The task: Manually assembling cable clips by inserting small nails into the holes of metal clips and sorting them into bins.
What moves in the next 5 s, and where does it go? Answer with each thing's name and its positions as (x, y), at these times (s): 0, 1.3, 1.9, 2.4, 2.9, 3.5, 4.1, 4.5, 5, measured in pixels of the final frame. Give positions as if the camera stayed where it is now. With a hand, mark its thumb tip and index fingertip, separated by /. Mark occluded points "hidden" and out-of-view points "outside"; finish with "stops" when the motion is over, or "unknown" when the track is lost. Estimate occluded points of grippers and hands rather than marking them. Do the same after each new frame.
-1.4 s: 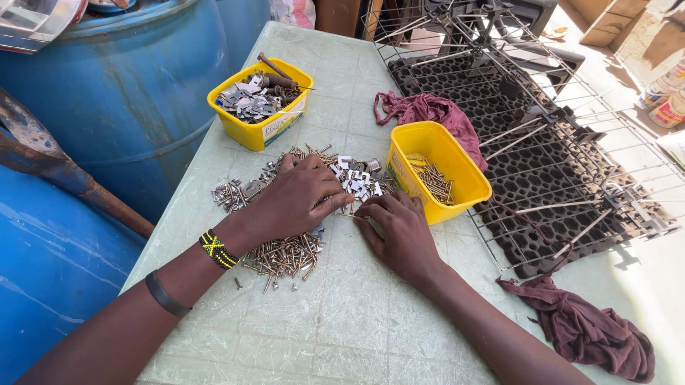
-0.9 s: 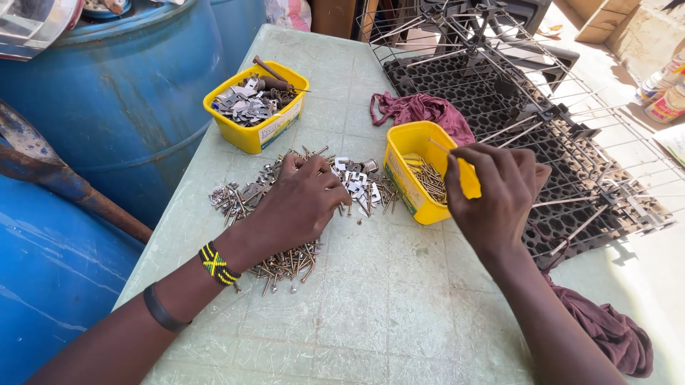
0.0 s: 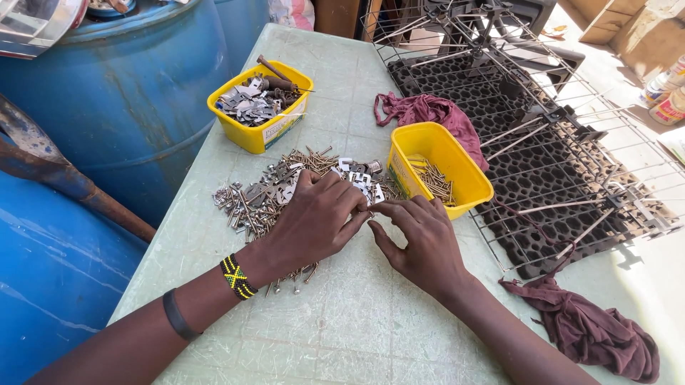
small brass nail: (366, 211) (389, 198) (372, 214) hidden hidden hidden hidden hidden hidden
left hand: (366, 213)/(362, 208) (328, 206)/(321, 202) (362, 211)/(368, 205) (325, 193)/(321, 181) (327, 204)/(321, 189) (318, 143)/(311, 149) (260, 114)/(249, 118) (327, 158)/(318, 160) (349, 225)/(340, 221)
right hand: (374, 219)/(372, 208) (401, 206)/(389, 201) (374, 221)/(374, 214) (451, 167)/(465, 142) (378, 219)/(372, 215) (372, 224)/(368, 226) (356, 242)/(353, 239) (330, 251)/(326, 243) (418, 193)/(417, 187)

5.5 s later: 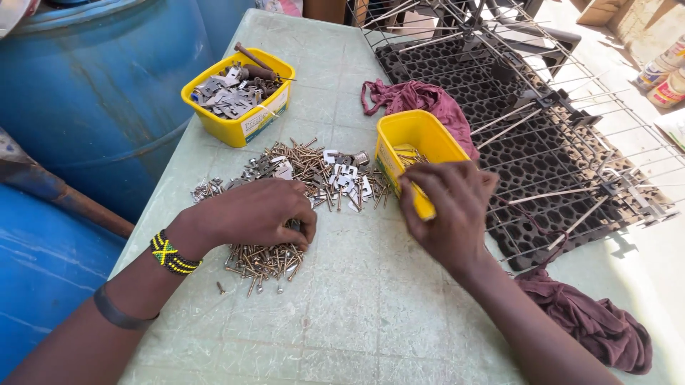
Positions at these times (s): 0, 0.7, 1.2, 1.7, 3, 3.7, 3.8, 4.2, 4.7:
small brass nail: hidden hidden hidden (337, 202) (352, 206) (372, 198) (393, 188) (438, 139) hidden
left hand: (310, 248)/(309, 242) (342, 191)/(347, 178) (315, 230)/(306, 220) (328, 203)/(327, 198) (335, 210)/(336, 212) (330, 196)/(332, 195) (326, 205)/(340, 202) (326, 213)/(330, 212) (334, 213)/(334, 212)
right hand: (403, 183)/(402, 177) (381, 202)/(379, 193) (437, 159)/(441, 146) (345, 230)/(343, 227) (363, 212)/(360, 202) (380, 205)/(379, 202) (403, 187)/(401, 185) (453, 147)/(457, 153) (389, 209)/(378, 202)

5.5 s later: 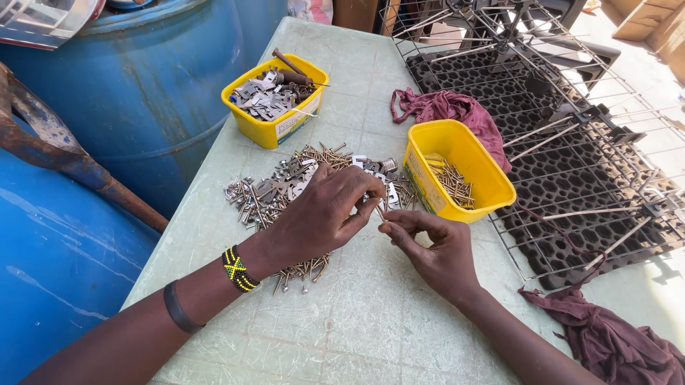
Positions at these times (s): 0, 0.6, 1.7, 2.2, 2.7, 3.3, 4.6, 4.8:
small brass nail: hidden hidden (363, 214) (393, 217) hidden hidden hidden hidden
small brass nail: hidden hidden hidden hidden hidden hidden (377, 213) (399, 193)
left hand: (378, 203)/(386, 194) (350, 215)/(348, 215) (343, 201)/(358, 207) (391, 221)/(389, 217) (359, 205)/(370, 195) (303, 142)/(316, 150) (375, 206)/(372, 201) (370, 191)/(374, 176)
right hand: (386, 228)/(384, 215) (477, 174)/(475, 159) (379, 242)/(380, 201) (394, 226)/(390, 215) (480, 171)/(488, 153) (381, 237)/(380, 228) (378, 217)/(379, 204) (407, 202)/(405, 195)

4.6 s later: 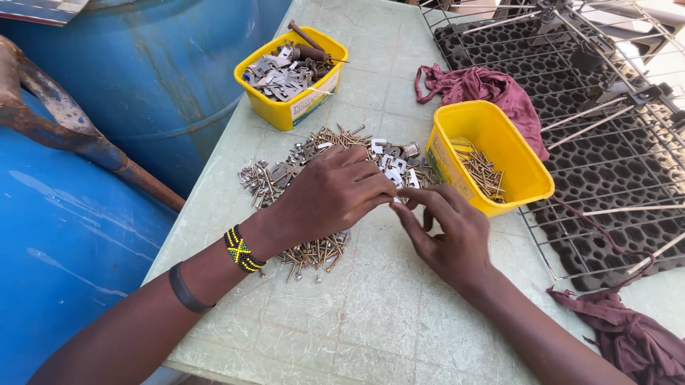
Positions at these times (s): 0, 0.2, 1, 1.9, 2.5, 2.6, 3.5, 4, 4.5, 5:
small brass nail: (396, 200) (421, 179) hidden hidden hidden hidden hidden hidden hidden hidden
flat metal clip: hidden hidden hidden (402, 190) (273, 82) (265, 79) hidden hidden hidden hidden
left hand: (394, 193)/(391, 187) (389, 178)/(394, 161) (345, 170)/(353, 170) (391, 187)/(400, 180) (269, 82)/(274, 77) (261, 82)/(264, 77) (277, 101)/(289, 88) (349, 165)/(360, 163) (366, 199)/(363, 200) (379, 198)/(378, 185)
right hand: (397, 204)/(398, 191) (429, 189)/(427, 182) (390, 225)/(379, 222) (405, 206)/(407, 205) (400, 208)/(386, 210) (399, 208)/(386, 211) (392, 214)/(382, 218) (394, 222)/(389, 217) (387, 196)/(393, 180) (401, 196)/(401, 189)

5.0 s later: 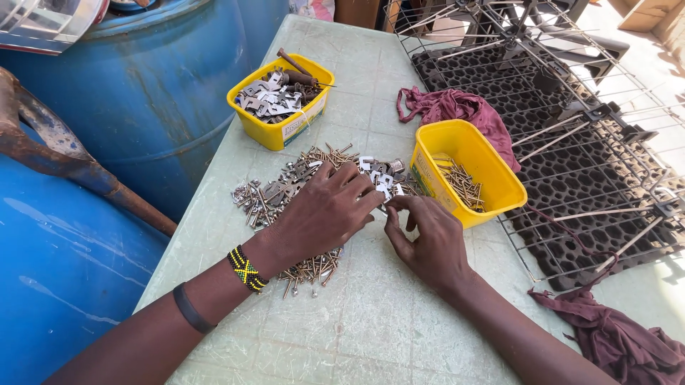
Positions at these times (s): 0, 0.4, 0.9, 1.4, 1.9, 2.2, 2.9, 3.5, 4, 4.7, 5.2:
left hand: (371, 213)/(369, 201) (364, 197)/(375, 190) (267, 111)/(270, 106) (269, 108)/(260, 113) (307, 131)/(308, 126) (345, 192)/(346, 191) (278, 110)/(287, 101) (364, 195)/(373, 190) (373, 216)/(383, 218) (376, 205)/(351, 204) (356, 181)/(332, 190)
right hand: (391, 211)/(391, 205) (403, 204)/(396, 196) (382, 223)/(376, 221) (379, 229)/(374, 227) (383, 229)/(376, 222) (400, 211)/(392, 191) (383, 217)/(380, 203) (401, 207)/(403, 189) (382, 227)/(391, 187) (386, 232)/(385, 227) (499, 167)/(506, 147)

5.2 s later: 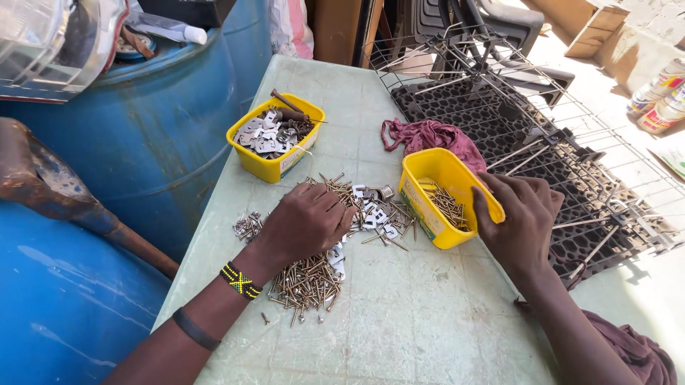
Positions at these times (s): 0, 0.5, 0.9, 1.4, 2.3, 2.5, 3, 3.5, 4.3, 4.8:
left hand: (354, 208)/(333, 218) (367, 228)/(355, 226) (364, 226)/(354, 226) (384, 246)/(381, 239) (393, 240)/(394, 228) (381, 226)/(385, 217) (368, 220)/(365, 212) (367, 225)/(360, 225) (373, 240)/(374, 245) (389, 234)/(393, 223)
right hand: (479, 189)/(484, 171) (407, 236)/(400, 229) (398, 248)/(397, 233) (396, 247)/(392, 241) (414, 236)/(407, 230) (460, 199)/(459, 189) (436, 223)/(433, 216) (399, 244)/(388, 232) (389, 254)/(394, 238) (415, 234)/(412, 228)

